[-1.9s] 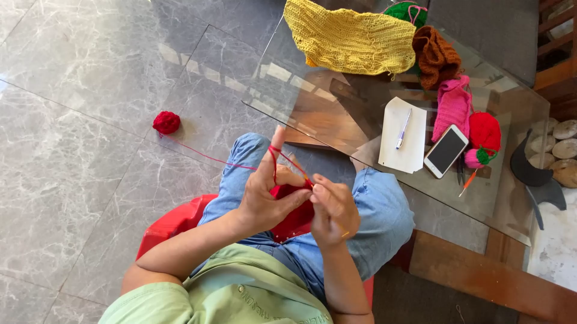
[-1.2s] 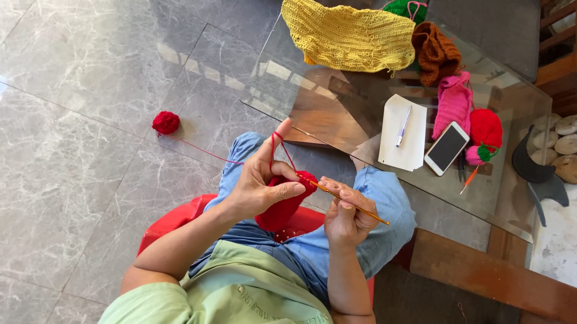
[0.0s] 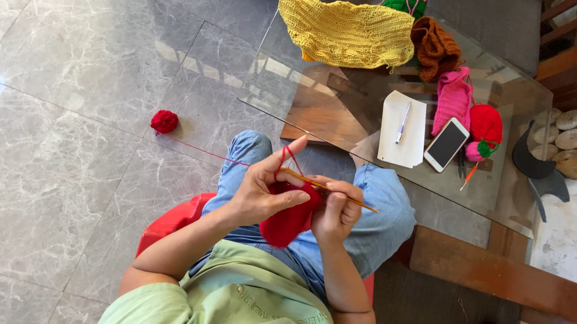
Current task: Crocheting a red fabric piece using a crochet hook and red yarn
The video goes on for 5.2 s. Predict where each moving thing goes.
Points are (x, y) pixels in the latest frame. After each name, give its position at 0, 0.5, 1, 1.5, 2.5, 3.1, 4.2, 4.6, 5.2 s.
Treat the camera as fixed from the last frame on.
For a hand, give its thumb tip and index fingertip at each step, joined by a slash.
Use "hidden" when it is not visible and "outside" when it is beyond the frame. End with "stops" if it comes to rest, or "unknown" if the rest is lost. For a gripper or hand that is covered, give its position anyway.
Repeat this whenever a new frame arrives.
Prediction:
red crocheted fabric piece: (289, 216) (295, 216) (294, 216) (293, 214) (287, 212) (290, 211) (287, 214) (279, 212) (278, 220)
golden orange crochet hook: (329, 190) (341, 189) (352, 191) (351, 200) (341, 220) (328, 191) (312, 189) (342, 204) (346, 196)
left hand: (307, 203)/(300, 142) (308, 199)/(311, 150) (299, 198)/(310, 156) (293, 194)/(308, 162) (298, 188)/(301, 156) (306, 196)/(310, 166) (308, 195)/(280, 127) (302, 196)/(282, 124) (295, 198)/(306, 144)
right hand: (341, 195)/(329, 189) (359, 195)/(346, 190) (370, 193)/(357, 191) (357, 200)/(346, 197) (343, 223)/(338, 212) (330, 190)/(323, 188) (307, 197)/(307, 196) (348, 208)/(340, 201) (362, 198)/(351, 195)

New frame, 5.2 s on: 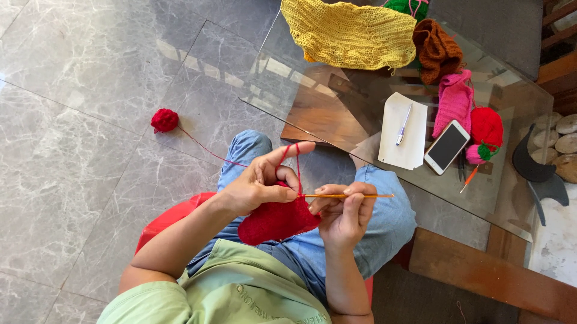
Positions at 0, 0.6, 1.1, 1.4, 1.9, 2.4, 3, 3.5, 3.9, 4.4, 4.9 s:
red crocheted fabric piece: (278, 219) (289, 209) (273, 207) (257, 217) (285, 212) (295, 214) (294, 222) (292, 219) (293, 199) (288, 210) (285, 203)
golden orange crochet hook: (347, 195) (313, 188) (347, 208) (346, 211) (337, 196) (330, 203) (348, 195) (352, 200) (314, 220) (337, 218) (332, 170)
left hand: (295, 197)/(307, 143) (307, 195)/(297, 136) (300, 189)/(302, 138) (284, 197)/(306, 158) (307, 202)/(313, 155) (314, 199)/(316, 155) (305, 207)/(318, 168) (301, 203)/(314, 169) (298, 181)/(301, 162) (301, 190)/(306, 155) (291, 176)/(291, 143)
right hand: (362, 197)/(352, 194) (311, 202)/(313, 197) (347, 211)/(342, 203) (355, 214)/(348, 210) (345, 199)/(337, 194) (330, 216)/(327, 206) (368, 196)/(356, 196) (367, 204)/(354, 201) (304, 213)/(308, 209) (336, 220)/(328, 210) (344, 167)/(335, 168)

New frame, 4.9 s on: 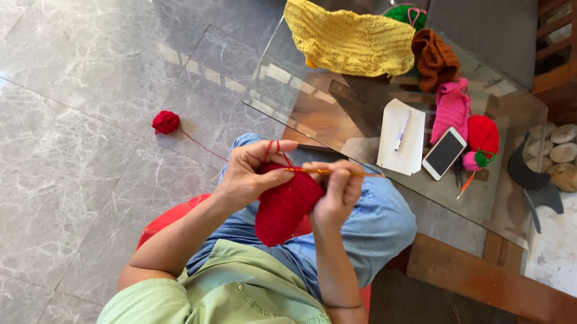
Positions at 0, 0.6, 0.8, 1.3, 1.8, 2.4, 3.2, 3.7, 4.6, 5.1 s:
red crocheted fabric piece: (287, 204) (303, 201) (295, 208) (272, 210) (269, 211) (259, 220) (261, 213) (246, 220) (282, 207) (277, 218)
golden orange crochet hook: (334, 172) (340, 169) (323, 175) (304, 186) (334, 192) (332, 187) (324, 198) (344, 205) (323, 191) (340, 189)
left hand: (293, 178)/(294, 146) (275, 163)/(256, 182) (281, 223)/(279, 113) (296, 187)/(255, 111) (288, 187)/(263, 112) (280, 200)/(294, 144) (287, 188)/(279, 130) (276, 198)/(296, 155) (290, 184)/(297, 148) (285, 201)/(300, 162)
right hand: (345, 170)/(336, 170) (353, 161)/(345, 165) (335, 171)/(324, 171) (296, 180)/(298, 181) (343, 194)/(334, 188) (347, 188)/(336, 186) (326, 204)/(320, 193) (355, 210)/(344, 202) (327, 201)/(328, 195) (358, 190)/(349, 188)

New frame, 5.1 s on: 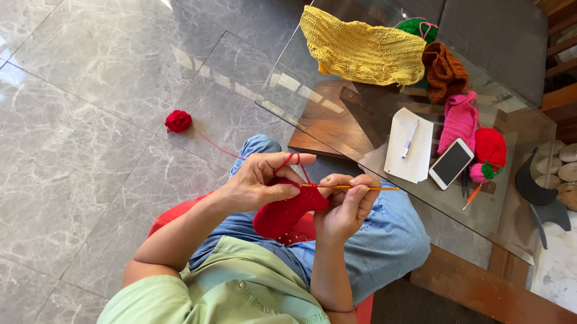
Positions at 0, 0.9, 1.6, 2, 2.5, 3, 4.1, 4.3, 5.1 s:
red crocheted fabric piece: (288, 211) (295, 198) (284, 198) (287, 207) (290, 210) (289, 213) (279, 201) (273, 201) (291, 199)
golden orange crochet hook: (350, 187) (339, 217) (329, 209) (344, 190) (331, 180) (317, 185) (337, 195) (343, 202) (320, 178)
left hand: (297, 194)/(313, 157) (298, 180)/(305, 166) (295, 176)/(298, 142) (297, 176)/(303, 153) (301, 182)/(304, 169) (276, 225)/(301, 122) (298, 182)/(288, 120) (297, 182)/(294, 121) (311, 191)/(310, 139)
right hand: (368, 188)/(359, 186) (335, 203)/(329, 207) (327, 210)/(323, 204) (359, 192)/(354, 190) (347, 178)/(340, 177) (333, 181)/(326, 180) (342, 197)/(337, 193) (346, 205)/(342, 200) (335, 181)/(329, 179)

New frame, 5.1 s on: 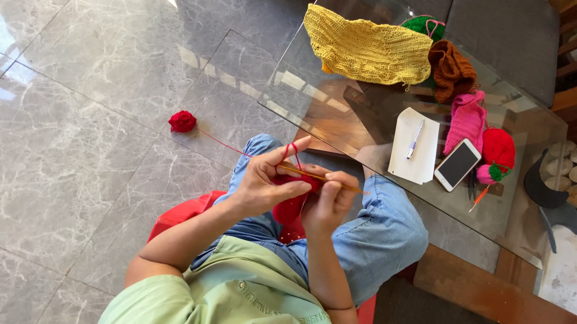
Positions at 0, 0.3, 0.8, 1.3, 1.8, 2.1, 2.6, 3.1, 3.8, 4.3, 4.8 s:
red crocheted fabric piece: (292, 200) (295, 196) (295, 208) (296, 205) (299, 186) (287, 196) (290, 200) (290, 203) (296, 205) (317, 215) (288, 213)
golden orange crochet hook: (321, 178) (328, 187) (343, 183) (352, 188) (321, 210) (312, 183) (331, 207) (343, 188) (329, 181) (351, 193) (329, 188)
left hand: (312, 192)/(312, 139) (299, 176)/(306, 139) (305, 192)/(312, 153) (297, 185)/(309, 151) (301, 170)/(304, 155) (294, 171)/(294, 136) (297, 178)/(300, 144) (300, 177)/(305, 150) (278, 180)/(304, 161) (290, 186)/(271, 186) (309, 197)/(284, 118)
right hand: (336, 181)/(330, 180) (334, 191)/(329, 190) (363, 188)/(352, 185) (372, 190)/(364, 187) (312, 212)/(318, 205) (306, 188)/(310, 183) (333, 211)/(331, 203) (355, 191)/(352, 189) (346, 180)/(338, 180) (370, 187)/(362, 187) (348, 193)/(343, 188)

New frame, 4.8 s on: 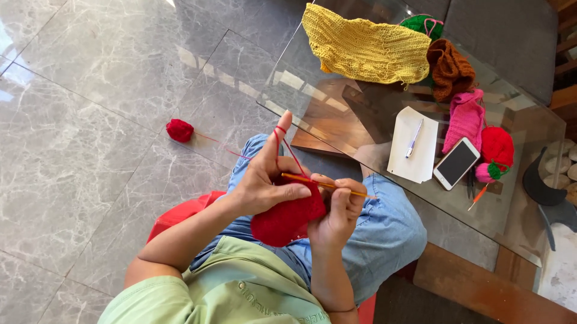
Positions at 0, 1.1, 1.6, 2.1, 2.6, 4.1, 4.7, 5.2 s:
red crocheted fabric piece: (288, 212) (278, 205) (286, 203) (276, 198) (264, 205) (267, 205) (281, 199) (271, 203)
golden orange crochet hook: (329, 186) (345, 204) (319, 187) (325, 189) (340, 201) (335, 210) (332, 205) (327, 214)
left hand: (309, 195)/(283, 116) (296, 182)/(303, 135) (303, 180)/(294, 125) (297, 178)/(294, 131) (284, 183)/(299, 149) (280, 184)/(296, 142) (293, 182)/(295, 133) (281, 180)/(290, 137)
right hand: (348, 192)/(343, 187) (356, 206)/(353, 205) (321, 191)/(321, 188) (328, 195)/(325, 192) (350, 207)/(344, 201) (342, 219)/(339, 212) (334, 211)/(332, 207) (327, 228)/(324, 223)

